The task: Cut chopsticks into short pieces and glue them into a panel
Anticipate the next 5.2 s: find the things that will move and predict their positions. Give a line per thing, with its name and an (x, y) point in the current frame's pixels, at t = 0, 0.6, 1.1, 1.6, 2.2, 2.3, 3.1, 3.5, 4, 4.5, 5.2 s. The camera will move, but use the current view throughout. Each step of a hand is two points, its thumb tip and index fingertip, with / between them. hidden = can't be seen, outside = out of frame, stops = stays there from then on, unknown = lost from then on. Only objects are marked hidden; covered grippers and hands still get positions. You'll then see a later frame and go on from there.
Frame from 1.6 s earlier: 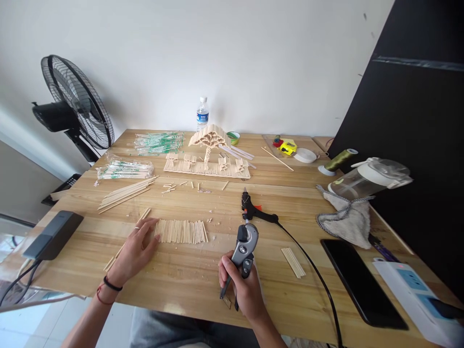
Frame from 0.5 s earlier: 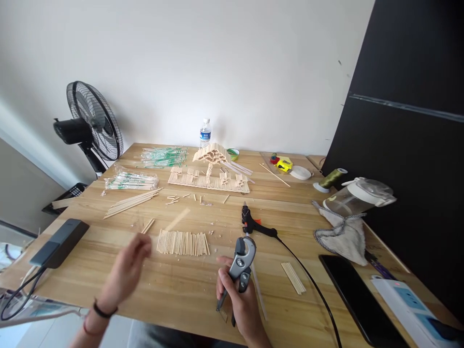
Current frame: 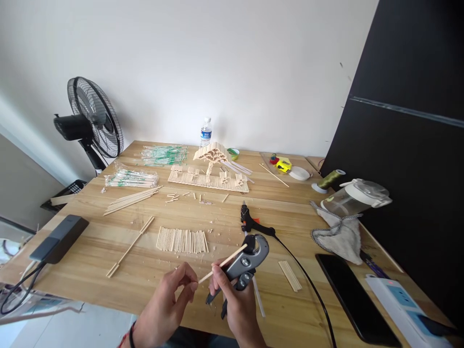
wooden chopstick: (221, 265) (225, 276) stops
left hand: (195, 277)/(194, 290) (177, 284)/(175, 301) (182, 302)/(160, 315) (176, 263)/(155, 289) (180, 289)/(160, 295) (179, 294)/(162, 298) outside outside outside (176, 302)/(173, 323) (180, 316)/(171, 323)
right hand: (215, 265)/(214, 268) (224, 271)/(226, 277) (221, 270)/(223, 279) (221, 270)/(221, 277) (221, 270)/(222, 277) (221, 270)/(222, 278) (220, 271)/(222, 278) (220, 271)/(223, 278) (221, 271)/(223, 278) (221, 272)/(225, 280) (221, 272)/(226, 281)

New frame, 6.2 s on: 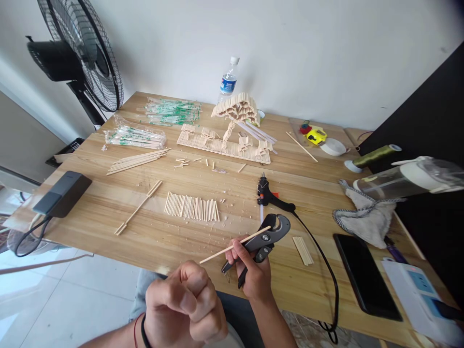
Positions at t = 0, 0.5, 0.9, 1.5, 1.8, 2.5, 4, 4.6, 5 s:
grey hand cutter: (263, 242) (262, 241) (263, 241) (267, 232) (279, 221) (300, 219) (292, 214) (222, 235) (215, 231)
wooden measuring stick with thick ends: (138, 208) (138, 208) (143, 199) (157, 221) (193, 256) (196, 258) (184, 245) (180, 246) (178, 242)
wooden chopstick: (235, 245) (235, 245) (234, 245) (238, 242) (246, 232) (258, 230) (234, 217) (244, 221) (244, 221)
left hand: (190, 311)/(181, 292) (197, 284)/(180, 287) (154, 194)/(135, 204) (172, 211)/(167, 212) (214, 253)/(213, 250) (215, 253)/(218, 250) (210, 237)/(207, 237) (200, 237)/(206, 242) (189, 233)/(198, 235)
right hand: (234, 241)/(237, 246) (234, 242)/(238, 249) (235, 241)/(234, 245) (247, 234)/(241, 237) (256, 223)/(250, 227) (273, 218)/(269, 222) (276, 216)/(260, 218) (235, 237)/(224, 219) (231, 233)/(221, 220)

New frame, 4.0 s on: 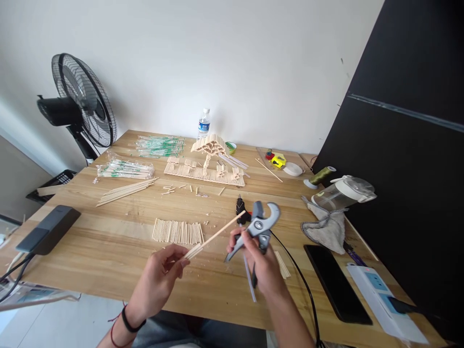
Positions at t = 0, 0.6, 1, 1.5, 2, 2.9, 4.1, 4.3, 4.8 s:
grey hand cutter: (255, 230) (205, 256) (200, 253) (194, 234) (199, 237) (190, 248) (236, 254) (242, 251) (240, 252)
wooden measuring stick with thick ends: (170, 269) (167, 270) (165, 267) (161, 256) (113, 229) stops
wooden chopstick: (214, 237) (221, 240) (220, 240) (196, 217) (197, 224) (189, 219) (217, 262) (223, 259) (223, 262)
left hand: (192, 257)/(191, 259) (184, 258)/(190, 262) (175, 255)/(182, 257) (177, 247)/(177, 249) (138, 206)/(133, 208) (187, 230)/(189, 244) (148, 222)/(150, 211) (147, 224)/(149, 211) (146, 235)/(152, 222)
right hand: (243, 232)/(234, 235) (217, 257)/(206, 240) (214, 253)/(204, 241) (200, 241)/(201, 238) (207, 245)/(210, 243) (198, 256)/(199, 246) (215, 255)/(216, 265) (222, 254)/(223, 263) (222, 256)/(222, 264)

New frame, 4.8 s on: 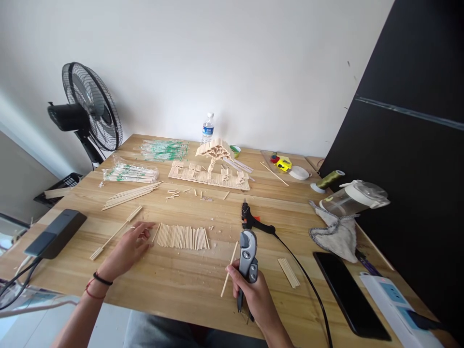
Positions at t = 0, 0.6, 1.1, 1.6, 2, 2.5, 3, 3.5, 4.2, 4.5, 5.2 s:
grey hand cutter: (247, 259) (248, 258) (249, 257) (247, 239) (235, 237) (234, 237) (233, 241) (225, 259) (209, 252) (220, 242) (208, 260)
wooden measuring stick with thick ends: (117, 232) (117, 232) (116, 233) (156, 256) (188, 285) (188, 283) (192, 280) (187, 280) (178, 278) (130, 242) (121, 244)
wooden chopstick: (229, 270) (230, 268) (231, 267) (224, 249) (213, 252) (213, 254) (214, 251) (217, 253) (205, 242) (213, 237) (206, 241)
left hand: (151, 240)/(157, 226) (156, 235)/(160, 231) (133, 217)/(131, 219) (171, 241)/(175, 238) (204, 273)/(209, 278) (205, 270)/(208, 273) (210, 264)/(205, 287) (204, 267)/(200, 291) (197, 260)/(198, 274) (148, 226)/(151, 233) (210, 243)/(210, 256)
right hand: (228, 263)/(228, 271) (229, 262)/(229, 270) (230, 261)/(230, 268) (224, 243)/(223, 251) (214, 242)/(215, 248) (212, 245)/(215, 246) (212, 248)/(214, 254) (235, 264)/(225, 253) (219, 260)/(220, 256) (223, 248)/(227, 252) (213, 266)/(215, 261)

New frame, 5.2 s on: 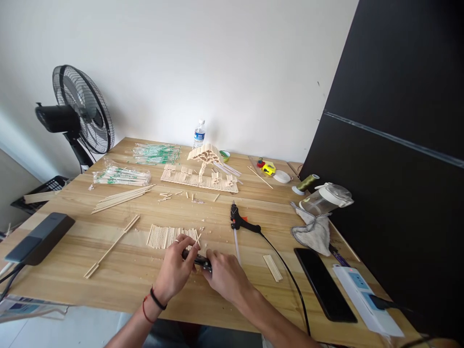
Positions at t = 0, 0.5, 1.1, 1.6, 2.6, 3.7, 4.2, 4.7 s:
grey hand cutter: (199, 260) (198, 260) (218, 249) (218, 240) (221, 227) (219, 227) (205, 220) (203, 218)
wooden chopstick: (197, 241) (197, 239) (203, 248) (197, 255) (209, 244) (210, 245) (203, 240) (199, 239)
short chopstick piece: hidden hidden (190, 251) (180, 255) (148, 234) (147, 231) (148, 234) (147, 235)
left hand: (201, 242)/(201, 255) (197, 242)/(199, 254) (193, 249)/(191, 267) (182, 257)/(188, 261) (156, 238)/(153, 222) (144, 237)/(148, 221) (145, 240)/(154, 224) (146, 234)/(154, 227)
right hand: (203, 266)/(205, 261) (205, 268)/(204, 260) (201, 253)/(197, 250) (200, 244)/(198, 250) (208, 232)/(210, 236) (209, 234)/(210, 237) (201, 232)/(202, 235) (197, 229)/(200, 235)

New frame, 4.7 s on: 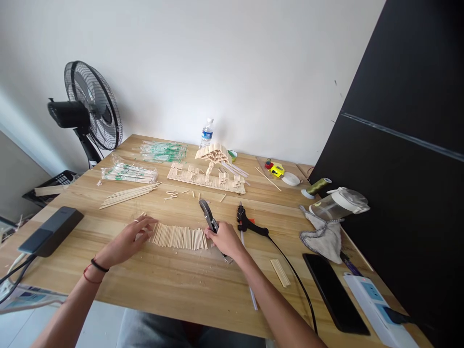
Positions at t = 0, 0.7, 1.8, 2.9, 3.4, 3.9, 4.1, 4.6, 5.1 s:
grey hand cutter: (210, 218) (241, 248) (249, 252) (257, 252) (256, 250) (258, 245) (256, 263) (216, 272) (212, 268)
wooden measuring stick with thick ends: (121, 241) (121, 241) (121, 240) (197, 306) (197, 304) (192, 290) (185, 283) (180, 289) (177, 286)
wooden chopstick: hidden (132, 196) (224, 258) (235, 263) (232, 261) (228, 250) (222, 241) (234, 258) (228, 253)
left hand: (153, 232)/(160, 225) (116, 206)/(118, 207) (138, 222)/(132, 224) (219, 292)/(219, 301) (218, 286)/(212, 299) (215, 276)/(206, 292) (206, 269)/(199, 285) (202, 277)/(201, 289) (196, 275)/(195, 283)
right hand: (203, 229)/(206, 235) (229, 250)/(235, 273) (230, 249)/(229, 256) (239, 251)/(237, 255) (235, 247)/(234, 252) (241, 245)/(234, 260) (243, 258)/(238, 252) (235, 272)/(219, 253) (229, 267)/(216, 256)

